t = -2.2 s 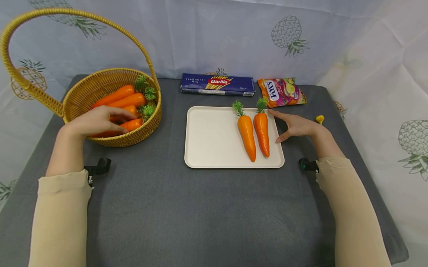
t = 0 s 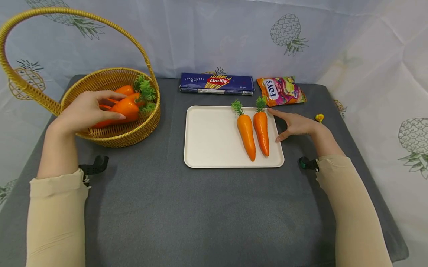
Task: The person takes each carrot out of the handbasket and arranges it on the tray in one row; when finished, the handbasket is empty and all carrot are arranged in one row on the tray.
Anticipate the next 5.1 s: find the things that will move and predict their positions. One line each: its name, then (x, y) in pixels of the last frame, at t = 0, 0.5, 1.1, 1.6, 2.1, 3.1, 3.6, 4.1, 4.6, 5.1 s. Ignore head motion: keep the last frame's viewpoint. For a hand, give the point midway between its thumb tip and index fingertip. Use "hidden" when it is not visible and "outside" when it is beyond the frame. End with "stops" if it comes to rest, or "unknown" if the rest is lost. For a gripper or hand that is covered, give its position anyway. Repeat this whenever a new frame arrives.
orange carrot with green top: (115, 112) (123, 103) (144, 108) (160, 107) (178, 115) (194, 125) (204, 131) (213, 136) (219, 137) (227, 139)
left hand: (124, 106) (132, 98) (153, 98) (166, 94) (181, 100) (194, 108) (204, 116) (213, 120) (218, 124) (224, 126)

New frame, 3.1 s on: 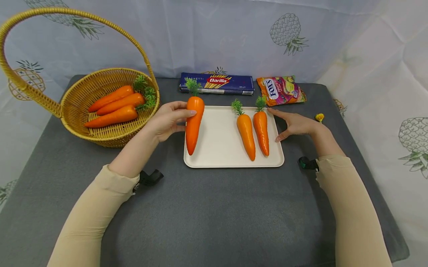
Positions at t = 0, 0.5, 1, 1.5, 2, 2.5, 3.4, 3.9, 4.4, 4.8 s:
orange carrot with green top: (194, 125) (204, 131) (213, 136) (219, 137) (226, 139) (231, 139) (233, 138) stops
left hand: (194, 108) (204, 116) (212, 120) (218, 124) (224, 125) (228, 126) (230, 127) stops

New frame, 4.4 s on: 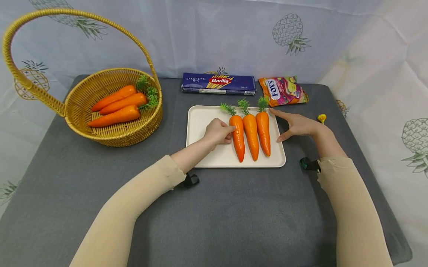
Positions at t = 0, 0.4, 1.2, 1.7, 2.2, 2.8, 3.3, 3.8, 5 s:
left hand: (231, 128) (232, 129) (227, 117) (224, 106) (212, 94) (183, 85) (152, 80) (124, 77) (114, 88)

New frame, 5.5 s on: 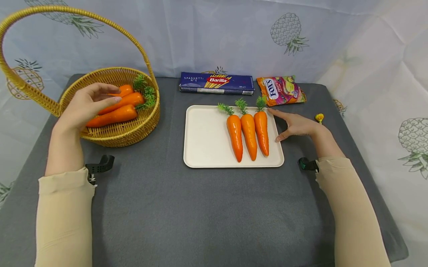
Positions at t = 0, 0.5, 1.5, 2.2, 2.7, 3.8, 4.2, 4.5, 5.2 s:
orange carrot with green top: (114, 116) (114, 116) (118, 115) (118, 117) (119, 116) (123, 108) (133, 106) (145, 104) (168, 105)
left hand: (117, 93) (120, 98) (124, 109) (123, 114) (122, 113) (125, 101) (135, 99) (145, 98) (162, 94)

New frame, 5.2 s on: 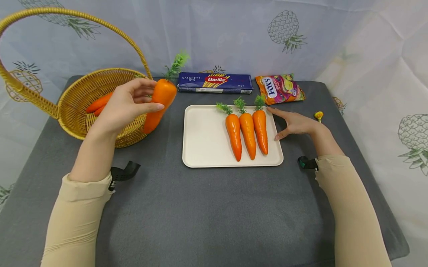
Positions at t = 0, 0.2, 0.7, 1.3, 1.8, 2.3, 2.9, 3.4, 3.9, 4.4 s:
orange carrot with green top: (158, 105) (162, 108) (174, 117) (177, 121) (181, 124) (188, 128) (201, 135) (210, 137) (214, 137) (216, 138)
left hand: (159, 94) (161, 94) (172, 103) (176, 107) (179, 110) (187, 114) (200, 123) (208, 125) (212, 128) (214, 129)

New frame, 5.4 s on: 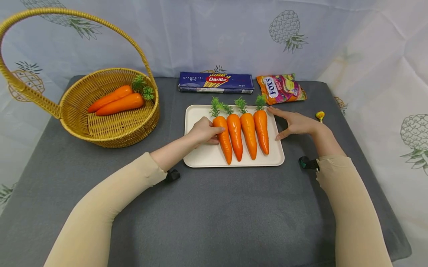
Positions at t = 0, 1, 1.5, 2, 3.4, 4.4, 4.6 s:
left hand: (222, 132) (220, 129) (219, 132) (214, 130) (175, 86) (125, 72) (122, 71)

